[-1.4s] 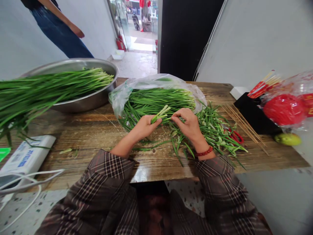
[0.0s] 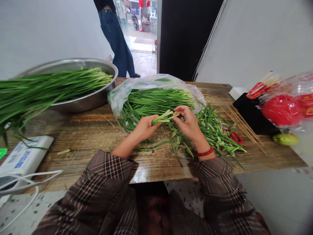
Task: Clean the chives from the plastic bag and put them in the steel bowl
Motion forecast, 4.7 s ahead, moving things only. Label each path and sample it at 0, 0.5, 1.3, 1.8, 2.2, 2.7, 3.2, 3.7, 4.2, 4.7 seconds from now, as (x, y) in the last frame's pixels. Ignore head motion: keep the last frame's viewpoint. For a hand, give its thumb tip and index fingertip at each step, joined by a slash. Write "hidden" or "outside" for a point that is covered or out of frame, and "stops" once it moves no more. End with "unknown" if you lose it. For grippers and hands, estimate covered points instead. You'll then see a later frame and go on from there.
bunch of green chives: (160, 119) (159, 119) (154, 113) (153, 111) (150, 111) (149, 110) (155, 115) (152, 112) (161, 123) (162, 122)
left hand: (163, 122)/(163, 124) (162, 121)/(159, 127) (160, 116)/(158, 116) (157, 113)/(158, 115) (156, 112)/(157, 112) (155, 112)/(156, 113) (160, 118)/(160, 119) (158, 116)/(157, 119) (165, 126)/(165, 126) (163, 124)/(164, 126)
right hand: (173, 118)/(175, 111) (187, 111)/(185, 109) (209, 100)/(202, 111) (182, 119)/(181, 120) (176, 119)/(174, 120) (177, 118)/(176, 119) (176, 118)/(175, 119) (177, 117)/(175, 118) (178, 115)/(177, 116) (172, 118)/(170, 118)

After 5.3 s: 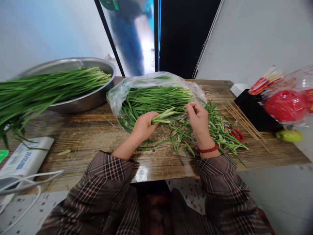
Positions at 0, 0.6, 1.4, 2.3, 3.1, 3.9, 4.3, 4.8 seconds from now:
bunch of green chives: (159, 118) (153, 112) (160, 117) (157, 115) (160, 120) (153, 113) (151, 111) (150, 109)
left hand: (160, 119)/(160, 121) (150, 114)/(152, 105) (162, 120)/(162, 123) (162, 118)/(160, 122) (162, 121)/(162, 123) (157, 115)/(157, 115) (160, 115)/(156, 113) (155, 111)/(155, 115)
right hand: (187, 106)/(184, 109) (183, 114)/(182, 114) (173, 115)/(173, 113) (184, 111)/(185, 100) (169, 117)/(168, 118) (177, 117)/(177, 118) (191, 107)/(187, 108) (187, 111)/(185, 110)

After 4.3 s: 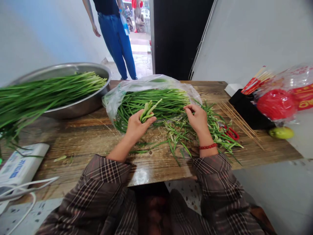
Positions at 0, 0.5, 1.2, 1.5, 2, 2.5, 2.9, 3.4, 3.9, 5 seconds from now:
bunch of green chives: (147, 114) (146, 112) (144, 113) (156, 121) (158, 122) (152, 116) (155, 119) (152, 116) (136, 109) (150, 118)
left hand: (155, 117)/(152, 116) (151, 114)/(151, 118) (150, 112)/(152, 112) (160, 121)/(163, 119) (162, 124)/(162, 127) (159, 119)/(155, 126) (162, 124)/(163, 123) (161, 120)/(161, 123) (144, 110)/(143, 111) (152, 118)/(152, 122)
right hand: (186, 109)/(182, 109) (182, 112)/(181, 112) (173, 116)/(170, 118) (167, 120)/(166, 125) (171, 118)/(170, 124) (174, 111)/(170, 113) (166, 117)/(164, 120) (175, 110)/(171, 110) (195, 103)/(192, 102) (183, 102)/(183, 102)

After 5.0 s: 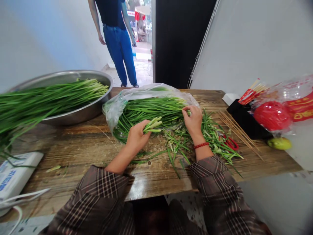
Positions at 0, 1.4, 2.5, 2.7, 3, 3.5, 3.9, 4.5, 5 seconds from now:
left hand: (152, 127)/(152, 130) (158, 128)/(154, 134) (157, 129)/(156, 132) (158, 128)/(156, 133) (158, 126)/(154, 130) (159, 127)/(156, 130) (158, 128)/(155, 132) (158, 127)/(156, 128) (155, 123)/(157, 118)
right hand: (184, 110)/(183, 110) (164, 126)/(163, 125) (164, 125)/(165, 128) (164, 122)/(165, 125) (174, 115)/(174, 119) (165, 123)/(166, 124) (192, 109)/(186, 117) (186, 111)/(185, 111) (173, 121)/(172, 125)

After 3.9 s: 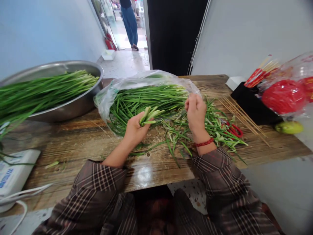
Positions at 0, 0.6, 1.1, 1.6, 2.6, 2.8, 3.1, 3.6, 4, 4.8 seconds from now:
bunch of green chives: (147, 117) (144, 117) (141, 116) (147, 116) (153, 120) (153, 121) (149, 118) (146, 115) (145, 116) (143, 114)
left hand: (153, 120)/(151, 124) (153, 118)/(152, 119) (148, 113)/(151, 108) (153, 117)/(150, 126) (155, 123)/(153, 126) (155, 123)/(153, 126) (153, 120)/(151, 125) (152, 117)/(149, 122) (154, 118)/(151, 123) (153, 117)/(147, 125)
right hand: (190, 96)/(184, 106) (184, 99)/(183, 99) (167, 110)/(168, 114) (158, 117)/(159, 109) (159, 120)/(159, 119) (157, 119)/(157, 122) (171, 104)/(170, 111) (165, 113)/(164, 109) (161, 110)/(162, 114) (162, 115)/(160, 115)

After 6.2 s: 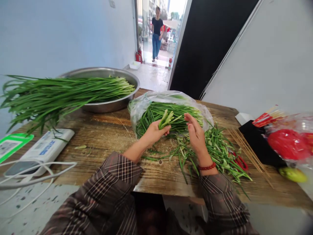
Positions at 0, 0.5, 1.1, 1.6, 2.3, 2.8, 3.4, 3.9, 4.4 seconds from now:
bunch of green chives: (165, 121) (168, 125) (161, 126) (190, 120) outside outside (245, 121) (237, 129) (265, 121)
left hand: (173, 127)/(168, 130) (172, 132)/(173, 128) (175, 134)/(179, 121) (157, 125)/(160, 108) (155, 118)/(153, 101) (196, 138)/(201, 133) (268, 171)/(261, 143) (227, 146)/(223, 149) (190, 142)/(189, 137)
right hand: (189, 125)/(186, 113) (168, 129)/(161, 106) (172, 126)/(169, 120) (249, 93)/(228, 109) unknown

